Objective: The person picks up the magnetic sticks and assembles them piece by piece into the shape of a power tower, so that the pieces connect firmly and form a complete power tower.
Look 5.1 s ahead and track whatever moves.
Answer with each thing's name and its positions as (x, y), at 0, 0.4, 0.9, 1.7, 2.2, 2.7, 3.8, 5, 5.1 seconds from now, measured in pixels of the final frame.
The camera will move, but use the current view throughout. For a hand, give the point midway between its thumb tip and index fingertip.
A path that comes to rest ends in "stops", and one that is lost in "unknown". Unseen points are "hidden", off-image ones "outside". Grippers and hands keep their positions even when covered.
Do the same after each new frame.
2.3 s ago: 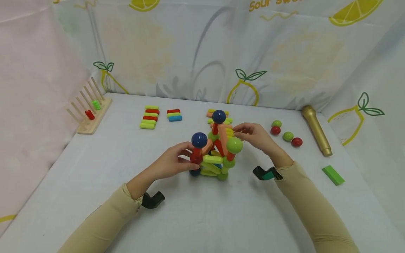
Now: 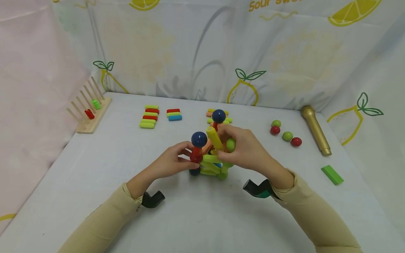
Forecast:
long yellow magnetic stick: (215, 140) (216, 142) (216, 144) (216, 143) (226, 141) (212, 146) (215, 150) stops
left hand: (195, 158) (195, 158) (195, 152) (197, 151) (196, 150) (194, 148) (200, 145) (195, 153) (195, 153)
right hand: (213, 146) (215, 149) (214, 149) (216, 153) (221, 145) (210, 153) (229, 162) (234, 150) (235, 144)

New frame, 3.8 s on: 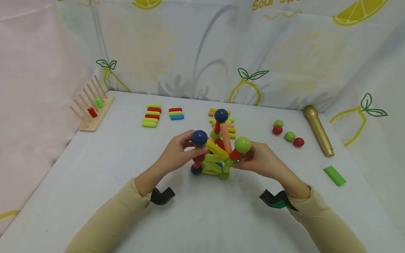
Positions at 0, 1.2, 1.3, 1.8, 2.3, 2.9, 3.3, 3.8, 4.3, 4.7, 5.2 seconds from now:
long yellow magnetic stick: (230, 136) (230, 136) (230, 136) (230, 136) (231, 136) (234, 110) (215, 115) (206, 123) stops
left hand: (202, 145) (197, 152) (197, 153) (196, 153) (196, 154) (195, 122) (201, 109) (200, 118) (202, 122) stops
right hand: (231, 161) (236, 150) (237, 144) (227, 138) (228, 139) (235, 119) (227, 120) (233, 148) (233, 155) (233, 158) (232, 150)

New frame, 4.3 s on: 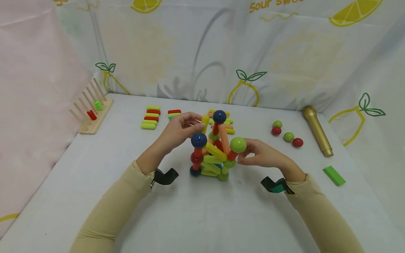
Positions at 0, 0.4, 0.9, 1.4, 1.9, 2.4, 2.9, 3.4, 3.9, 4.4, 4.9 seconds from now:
long orange magnetic stick: (224, 138) (224, 138) (224, 138) (224, 138) (224, 138) (228, 136) (227, 135) (224, 137) (225, 136) (226, 132) (227, 130)
left hand: (200, 123) (203, 125) (201, 123) (201, 123) (202, 124) (202, 125) (203, 127) (207, 123) (211, 121) (202, 127) (205, 129)
right hand: (232, 156) (231, 159) (230, 151) (228, 148) (223, 145) (223, 144) (225, 143) (223, 142) (220, 139) (223, 137) (225, 133)

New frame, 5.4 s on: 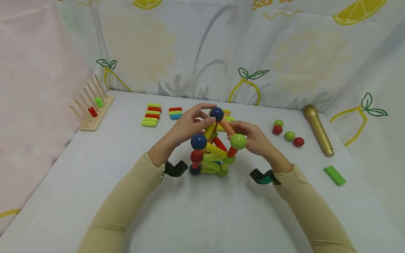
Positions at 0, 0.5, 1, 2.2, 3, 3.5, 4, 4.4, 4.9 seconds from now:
long orange magnetic stick: (228, 129) (228, 136) (225, 134) (221, 136) stops
short lime magnetic stick: (149, 124) (149, 124) (149, 124) (149, 124) (149, 124) (150, 125) (159, 125) (198, 122) (205, 124)
left hand: (212, 114) (211, 114) (209, 114) (205, 117) (190, 122) (146, 123) (157, 124) (194, 120) (202, 121)
right hand: (224, 132) (222, 137) (219, 135) (229, 139) (221, 160) stops

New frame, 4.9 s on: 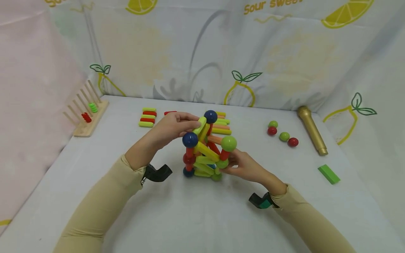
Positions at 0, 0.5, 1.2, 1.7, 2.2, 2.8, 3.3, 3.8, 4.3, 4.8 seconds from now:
short lime magnetic stick: (146, 124) (146, 124) (148, 128) (190, 112) (218, 124) (226, 124) (221, 129) stops
short red magnetic stick: (147, 120) (147, 120) (147, 120) (147, 120) (147, 120) (147, 120) (147, 120) (148, 121) (147, 122) (186, 117)
left hand: (197, 123) (186, 119) (145, 130) (186, 112) (213, 122) (196, 133) (194, 158) (146, 122) (143, 124) (183, 119)

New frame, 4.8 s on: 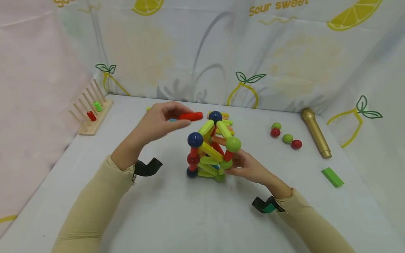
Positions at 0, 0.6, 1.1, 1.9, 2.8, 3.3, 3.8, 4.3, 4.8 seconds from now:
short red magnetic stick: (190, 117) (214, 142) stops
short lime magnetic stick: (153, 116) (153, 116) (156, 116) (158, 116) (218, 104) stops
short blue magnetic stick: (176, 120) (176, 120) (176, 120) (176, 120) (176, 120) (176, 121) (184, 101) (237, 134) (237, 131)
left hand: (187, 119) (210, 144) (179, 116) (156, 115) (204, 103) (172, 122) (182, 105) (233, 138) (201, 114)

